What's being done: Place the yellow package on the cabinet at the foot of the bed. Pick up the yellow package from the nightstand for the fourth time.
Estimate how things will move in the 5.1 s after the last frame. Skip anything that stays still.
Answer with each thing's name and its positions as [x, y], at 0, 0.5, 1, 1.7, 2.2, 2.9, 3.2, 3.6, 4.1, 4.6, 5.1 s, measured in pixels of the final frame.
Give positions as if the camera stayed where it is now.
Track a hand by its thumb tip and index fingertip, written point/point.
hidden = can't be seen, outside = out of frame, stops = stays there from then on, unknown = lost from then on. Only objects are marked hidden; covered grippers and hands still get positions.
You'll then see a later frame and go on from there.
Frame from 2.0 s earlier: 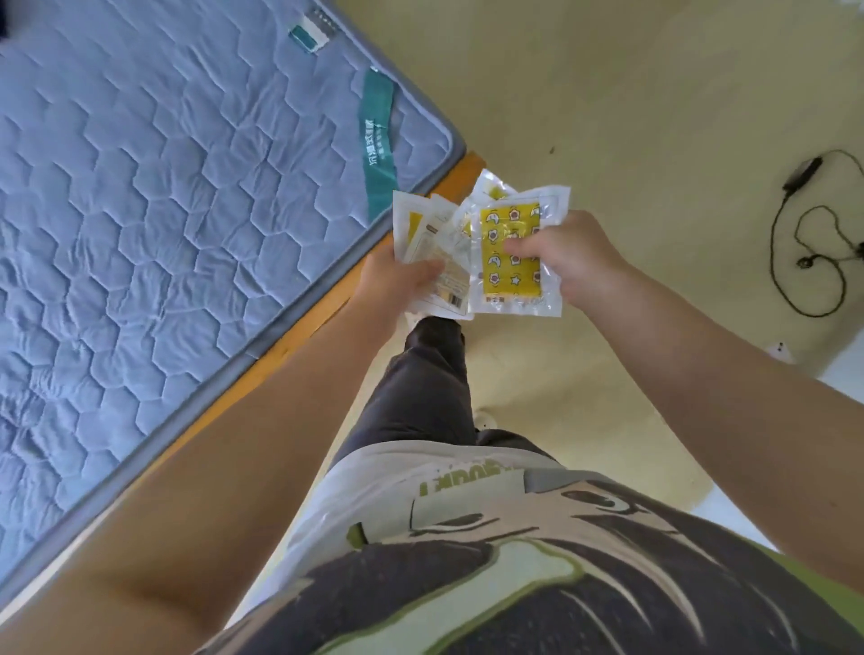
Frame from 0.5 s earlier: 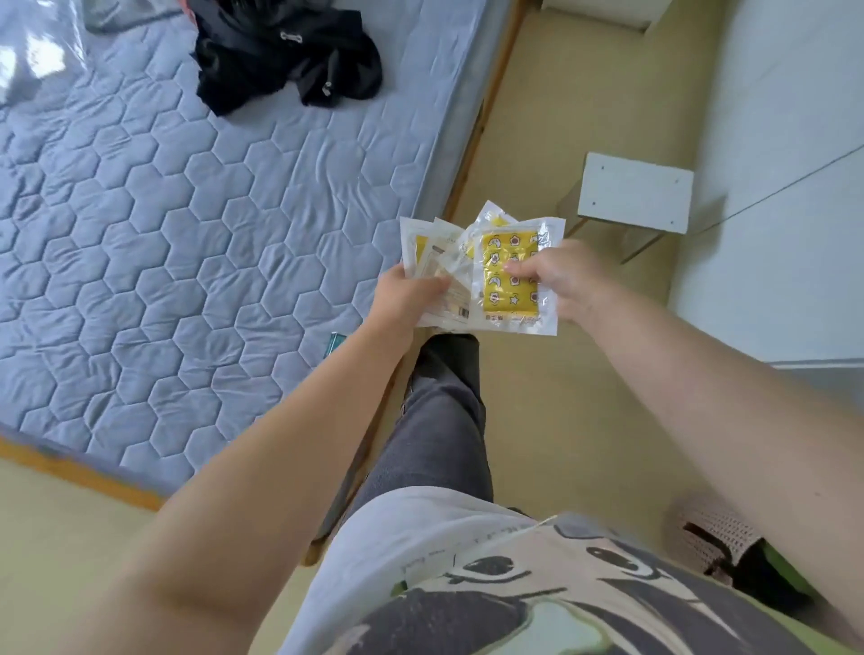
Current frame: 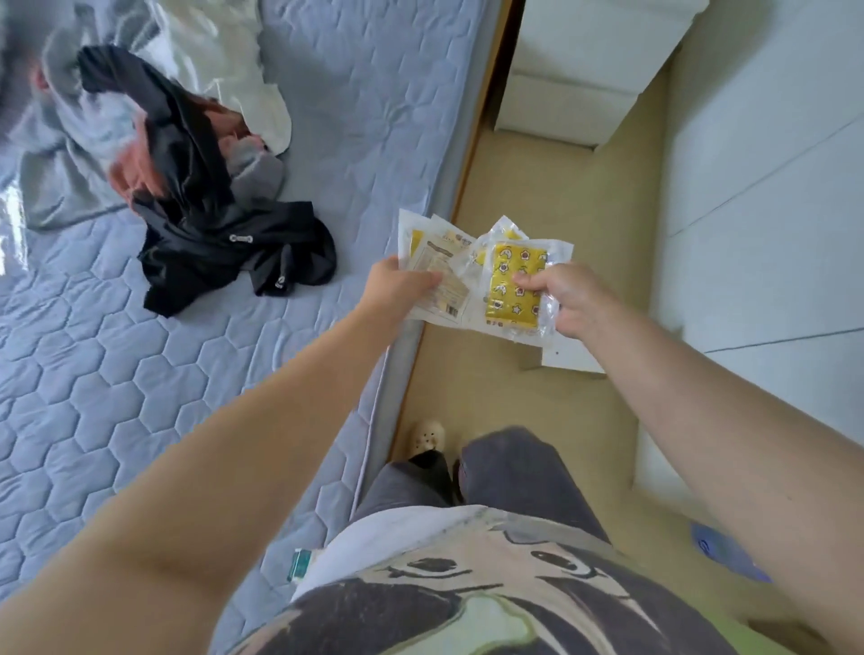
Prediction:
bunch of yellow packets with white label side up: [437, 267] outside outside outside outside outside outside hidden hidden hidden hidden
bunch of yellow patterned packets: [517, 285] [613, 22] outside outside outside hidden hidden hidden hidden hidden hidden
left hand: [439, 276]/[433, 266] [554, 12]/[544, 10] outside outside outside outside outside outside unknown
right hand: [508, 284]/[512, 272] [605, 16]/[601, 12] outside outside outside outside outside outside unknown

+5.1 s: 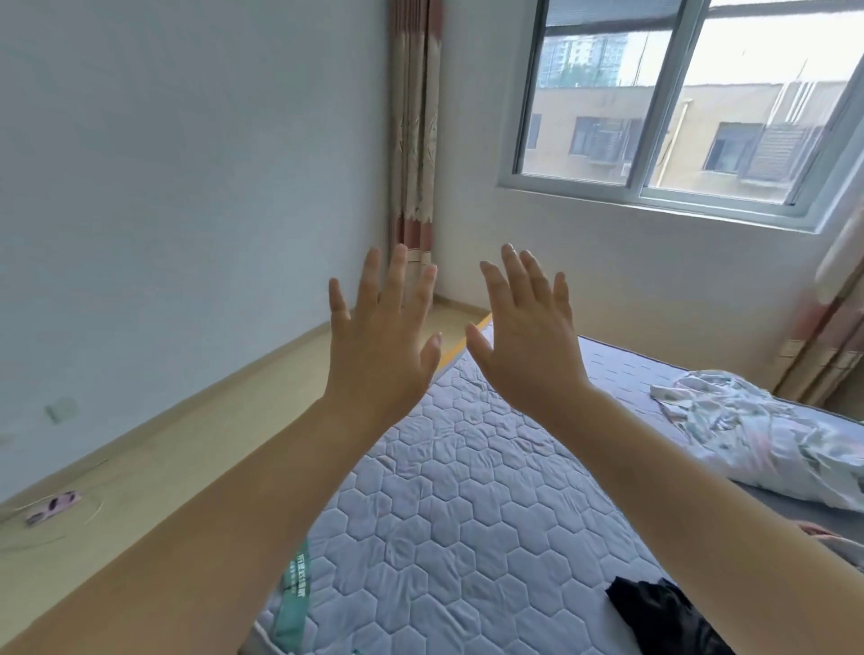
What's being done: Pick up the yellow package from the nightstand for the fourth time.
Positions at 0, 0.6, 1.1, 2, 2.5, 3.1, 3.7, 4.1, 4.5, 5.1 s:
left hand: [433, 332]/[421, 272] [294, 249]/[291, 212] [231, 228]/[235, 202] [328, 196]/[334, 179] [400, 184]/[405, 171] [472, 170]/[476, 157] [542, 167]/[548, 154] [587, 174]/[596, 162] [643, 189]/[654, 177] [752, 215]/[770, 204]
right hand: [469, 322]/[488, 258] [320, 258]/[334, 227] [252, 241]/[268, 220] [332, 195]/[344, 179] [407, 185]/[417, 173] [477, 174]/[486, 162] [545, 168]/[555, 159] [590, 179]/[601, 170] [645, 194]/[658, 185] [752, 218]/[770, 210]

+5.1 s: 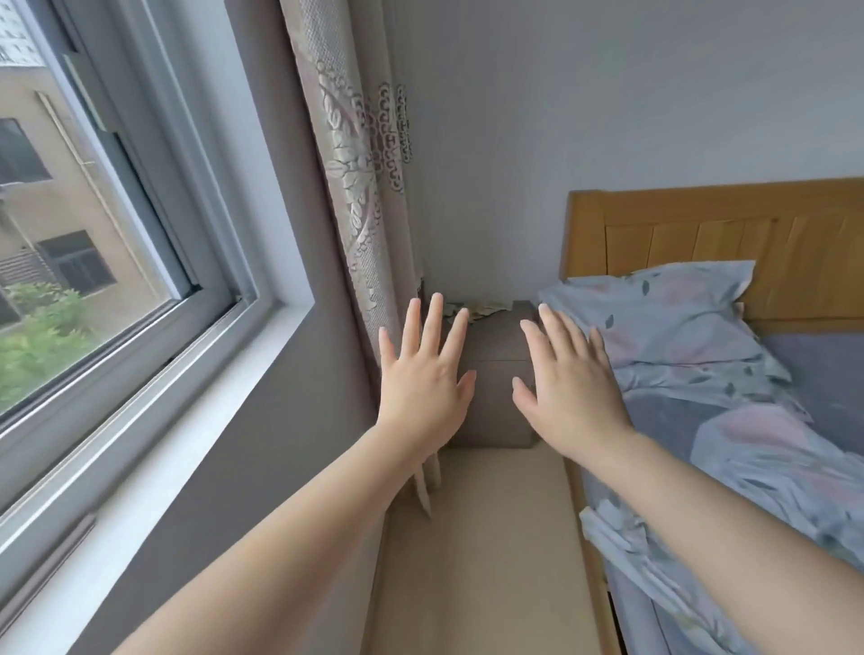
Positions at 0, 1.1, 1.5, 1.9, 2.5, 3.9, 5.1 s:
pair of yellow patterned packets: hidden hidden hidden [465, 308] [463, 318] [458, 325] [462, 314]
pair of yellow patterned packets: hidden hidden [488, 281] [488, 281] [488, 281] [500, 295] [487, 290]
left hand: [469, 377]/[459, 314] [486, 225]/[478, 207] [467, 270]/[459, 262] [465, 311]/[460, 304] [464, 318]/[458, 325] [460, 329]/[454, 325] [466, 319]/[460, 314]
right hand: [518, 383]/[529, 329] [505, 233]/[505, 218] [483, 269]/[485, 259] [487, 303]/[485, 295] [481, 318]/[473, 313] [504, 314]/[506, 311] [486, 312]/[488, 312]

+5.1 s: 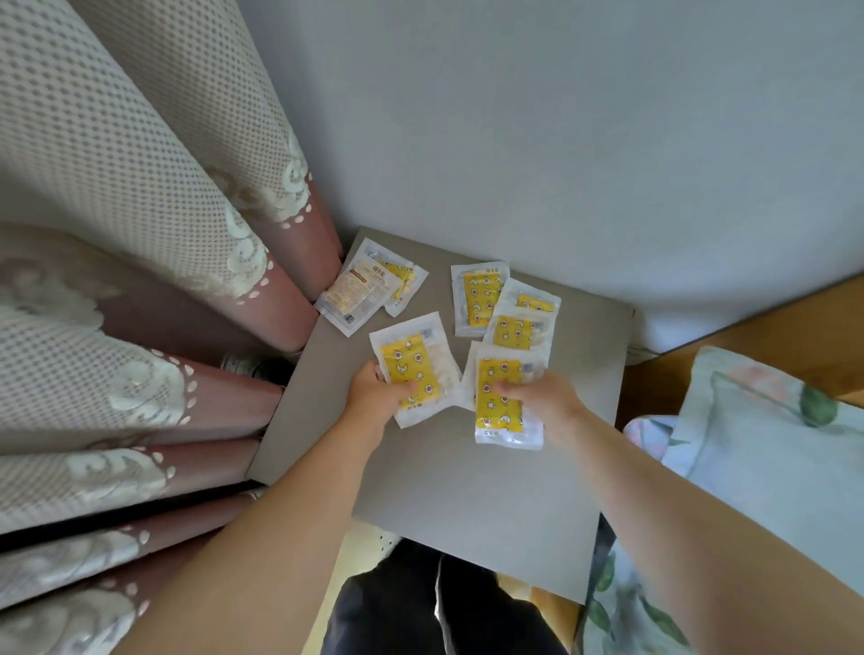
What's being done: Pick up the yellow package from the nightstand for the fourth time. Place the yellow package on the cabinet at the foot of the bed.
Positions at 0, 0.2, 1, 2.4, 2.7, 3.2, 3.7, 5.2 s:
pair of yellow patterned packets: [413, 369] [409, 362] outside hidden hidden hidden hidden hidden
pair of yellow patterned packets: [502, 394] [533, 394] outside hidden hidden hidden hidden hidden
left hand: [418, 391]/[406, 368] [415, 384]/[403, 362] outside unknown
right hand: [486, 393]/[498, 378] [508, 376]/[513, 365] outside unknown

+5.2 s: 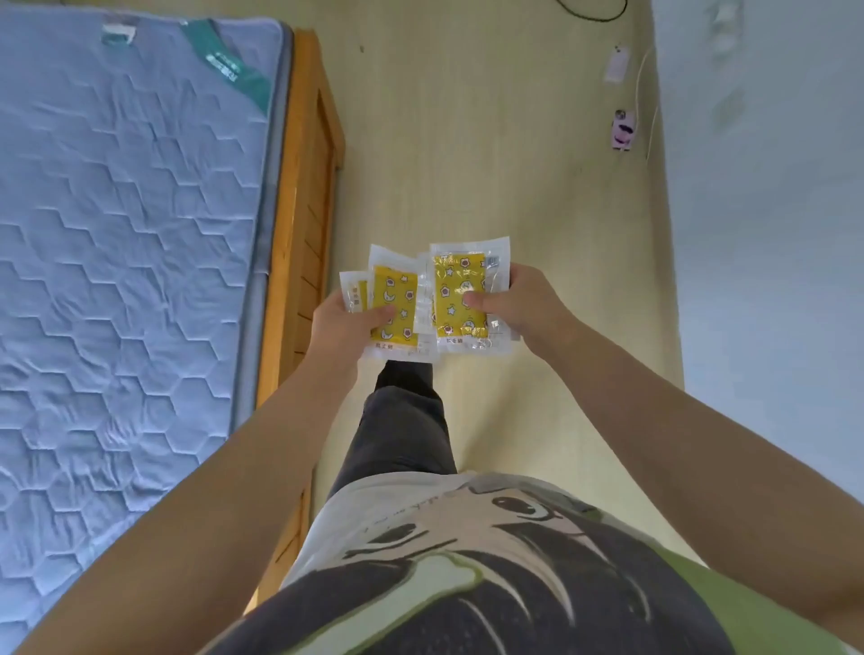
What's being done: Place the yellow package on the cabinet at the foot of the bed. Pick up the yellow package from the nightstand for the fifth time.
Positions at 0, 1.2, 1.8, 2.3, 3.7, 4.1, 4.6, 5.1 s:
pair of yellow patterned packets: [394, 305] outside outside outside outside outside outside outside
pair of yellow patterned packets: [463, 296] outside outside outside outside outside outside outside
left hand: [393, 308]/[379, 289] outside outside outside outside outside outside outside
right hand: [460, 300]/[465, 279] outside outside outside outside outside outside outside

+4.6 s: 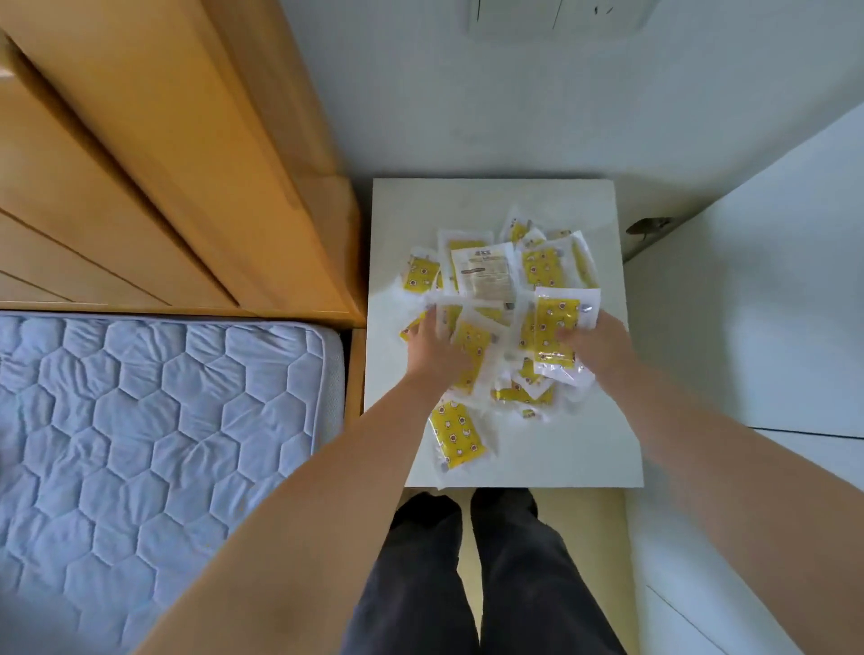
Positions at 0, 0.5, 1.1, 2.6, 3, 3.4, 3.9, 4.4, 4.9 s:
pair of yellow patterned packets: [468, 351] [487, 350] [488, 401] hidden hidden hidden hidden hidden hidden
pair of yellow patterned packets: [558, 331] [545, 331] [557, 350] hidden hidden hidden hidden hidden hidden
left hand: [468, 357]/[435, 309] [499, 353]/[440, 303] [463, 316]/[425, 257] unknown
right hand: [554, 334]/[563, 324] [545, 333]/[590, 308] [534, 291]/[555, 241] unknown

